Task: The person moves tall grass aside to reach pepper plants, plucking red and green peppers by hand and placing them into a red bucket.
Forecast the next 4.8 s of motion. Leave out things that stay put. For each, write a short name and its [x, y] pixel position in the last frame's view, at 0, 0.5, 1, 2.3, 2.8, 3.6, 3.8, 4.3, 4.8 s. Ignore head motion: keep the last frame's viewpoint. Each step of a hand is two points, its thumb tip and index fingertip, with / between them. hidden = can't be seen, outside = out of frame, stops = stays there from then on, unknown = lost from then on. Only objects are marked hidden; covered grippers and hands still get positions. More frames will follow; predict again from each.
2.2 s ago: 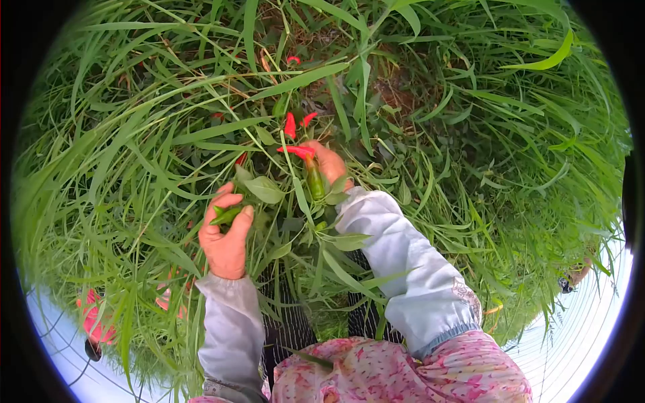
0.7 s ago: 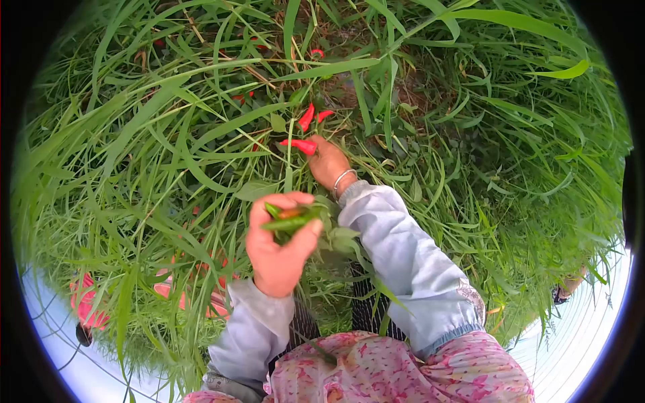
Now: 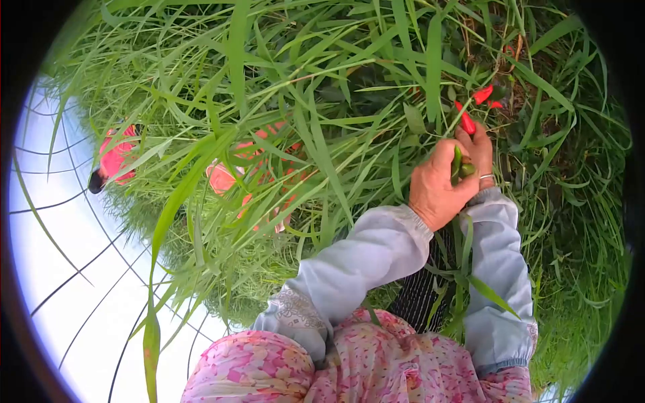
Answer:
long red pepper: [466, 120] [465, 126] [465, 131] [482, 160] [535, 219] [497, 171] [488, 114] [484, 132] hidden
plump red pepper: [483, 95] [483, 95] [483, 95] [483, 95] [483, 95] [483, 95] [483, 95] [489, 126] [496, 158]
small red pepper: [496, 105] [496, 105] [496, 105] [496, 105] [496, 105] [496, 105] [496, 105] [496, 105] [485, 114]
left hand: [474, 174]/[461, 154] [250, 225]/[248, 213] [363, 302]/[365, 287] [482, 165]/[477, 158] [529, 214]/[540, 207] [491, 165]/[506, 162] [499, 122]/[490, 110] [494, 137]/[492, 128] [499, 162]/[503, 149]
right hand: [457, 127]/[459, 125] [458, 137]/[460, 129] [461, 140]/[467, 132] [475, 161]/[475, 139] [487, 158]/[484, 144] [487, 163]/[487, 148] [484, 164]/[485, 147] [517, 181]/[522, 158] [499, 118]/[499, 115]

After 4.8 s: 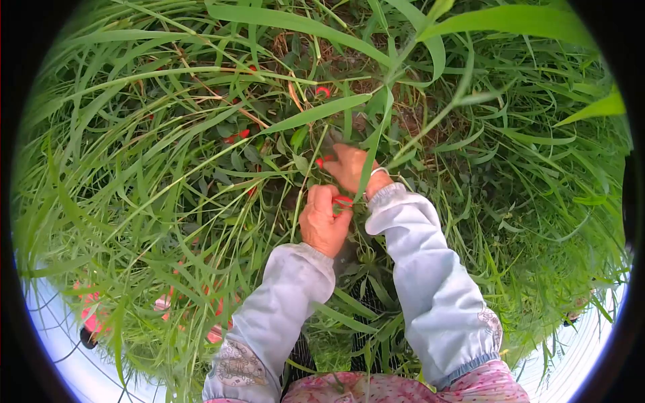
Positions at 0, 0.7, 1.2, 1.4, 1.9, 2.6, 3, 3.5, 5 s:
plump red pepper: [341, 204] [324, 212] [322, 167] [324, 170] [334, 200] [300, 151] [302, 166] [284, 172] [292, 227]
small red pepper: [324, 160] [335, 182] hidden hidden hidden hidden hidden hidden hidden
light green pepper: hidden hidden hidden hidden hidden hidden [316, 155] [293, 161] [283, 194]
curled red pepper: [322, 92] [322, 92] [322, 92] [322, 92] [322, 92] [322, 92] [322, 92] [322, 92] [328, 248]
left hand: [343, 207]/[335, 195] [329, 218]/[321, 209] [323, 175]/[315, 170] [319, 183]/[313, 178] [328, 214]/[320, 204] [309, 153]/[298, 154] [316, 167]/[309, 158] [292, 174]/[288, 168] [256, 252]/[254, 225]
right hand: [327, 162]/[333, 154] [327, 168]/[327, 172] [324, 168]/[321, 171] [329, 155]/[332, 151] [305, 152]/[314, 149] [321, 170]/[318, 161] [320, 171]/[321, 165] [347, 107]/[346, 89] [300, 211]/[287, 185]

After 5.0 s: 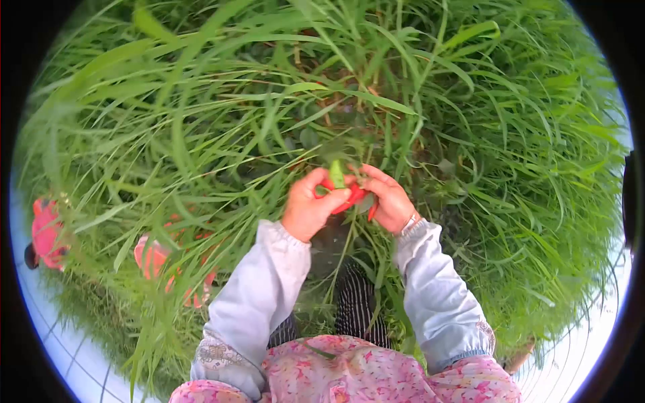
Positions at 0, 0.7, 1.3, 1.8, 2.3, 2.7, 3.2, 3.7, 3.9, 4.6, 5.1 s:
plump red pepper: [343, 195] [200, 296] [113, 271] hidden hidden hidden hidden hidden hidden hidden hidden
light green pepper: [337, 174] [179, 255] [113, 267] hidden hidden hidden hidden hidden hidden hidden hidden
small green pepper: hidden hidden hidden hidden hidden hidden hidden [250, 159] [283, 143] [276, 146] [272, 147]
left hand: [348, 192]/[348, 177] [190, 280]/[187, 240] [119, 286]/[118, 268] [152, 268]/[148, 261] [115, 241]/[118, 249] [257, 142]/[267, 134] [266, 140]/[266, 129] [253, 161]/[255, 154] [281, 141]/[291, 133] [273, 135]/[281, 131] [282, 157]/[283, 145]
right hand: [365, 182]/[354, 167] [170, 243]/[176, 228] [127, 216]/[143, 226] [173, 254]/[190, 249] [277, 102]/[275, 108] [296, 153]/[292, 135] [368, 210]/[356, 202] [342, 196]/[334, 187] [310, 188]/[302, 180] [374, 186]/[367, 177] [341, 153]/[343, 138]

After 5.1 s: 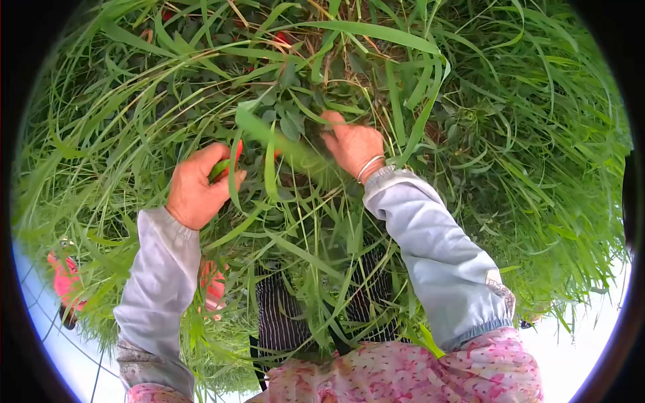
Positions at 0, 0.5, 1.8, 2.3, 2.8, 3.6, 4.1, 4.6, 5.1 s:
slender red pepper: [237, 152] [337, 187] [271, 159] [248, 197] [220, 253] hidden hidden hidden hidden
small green pepper: [219, 169] [330, 199] [260, 170] [236, 209] [206, 267] hidden hidden hidden hidden
red pepper: [276, 154] [276, 154] hidden [306, 182] [214, 250] hidden hidden hidden hidden
left hand: [236, 180]/[233, 160] [324, 203]/[326, 183] [267, 176]/[265, 158] [277, 214]/[277, 203] [226, 258]/[209, 244] [171, 308]/[171, 311] [177, 291]/[175, 292] [265, 171]/[268, 169] [275, 176]/[288, 183]
right hand: [326, 136]/[326, 114] [331, 140]/[330, 123] [276, 151]/[280, 137] [294, 167]/[295, 168] [213, 246]/[203, 217] [273, 158]/[271, 133] [300, 171]/[291, 162] [303, 171]/[291, 169] [307, 174]/[291, 173]

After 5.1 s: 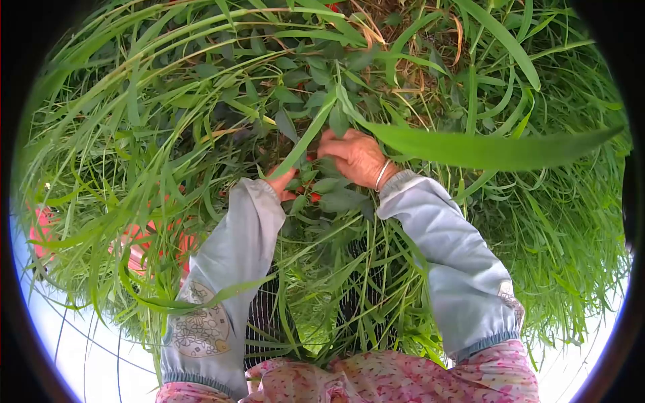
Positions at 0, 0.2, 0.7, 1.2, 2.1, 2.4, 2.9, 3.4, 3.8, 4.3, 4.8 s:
bunch of red peppers: [314, 197] [307, 186] [286, 153] [293, 155] [126, 268] hidden hidden hidden hidden hidden hidden
left hand: [296, 152]/[307, 162] [302, 156]/[315, 167] [302, 152]/[301, 140] [305, 162]/[298, 146] [136, 260]/[135, 258] [127, 259]/[126, 260] [303, 238]/[306, 222] [306, 72]/[327, 59] [312, 128]/[311, 115] [316, 125]/[308, 121] [318, 118]/[347, 101]
right hand: [338, 160]/[322, 154] [339, 163]/[322, 153] [334, 169]/[318, 156] [337, 161]/[315, 151] [322, 158]/[306, 138] [333, 166]/[314, 155] [319, 160]/[306, 146] [352, 171]/[334, 157] [346, 169]/[329, 156] [354, 98]/[342, 85] [382, 64]/[371, 53]

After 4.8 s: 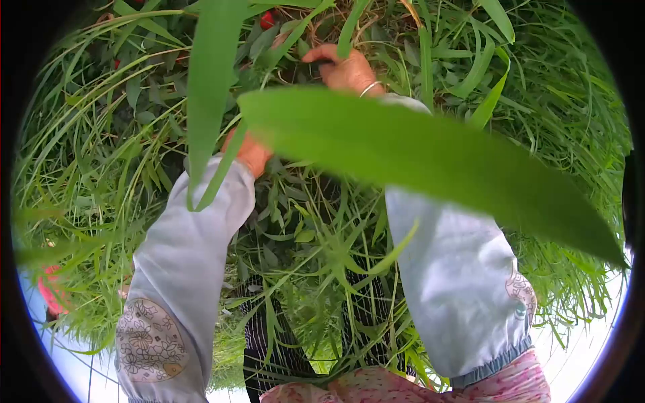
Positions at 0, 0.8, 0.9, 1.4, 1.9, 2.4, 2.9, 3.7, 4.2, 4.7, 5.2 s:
plump green pepper: hidden hidden hidden hidden hidden [318, 89] [281, 129] [298, 41] [270, 67] hidden hidden
yellow-green pepper: hidden hidden hidden hidden hidden [237, 168] hidden hidden hidden [280, 221] hidden
left hand: [270, 147]/[295, 122] [278, 99]/[282, 88] [272, 111]/[273, 101] [280, 106]/[292, 91] [294, 119]/[300, 108] [242, 139]/[244, 137] [240, 186]/[242, 180] [258, 191]/[263, 182] [252, 158]/[250, 144] [281, 188]/[283, 183] [265, 132]/[265, 124]
right hand: [321, 74]/[307, 66] [306, 96]/[302, 88] [310, 101]/[306, 90] [315, 115]/[304, 100] [316, 118]/[310, 104] [330, 97]/[320, 74] [275, 151]/[256, 133] [281, 24]/[283, 20] [253, 60]/[247, 54] [292, 113]/[283, 101] [280, 137]/[273, 125]

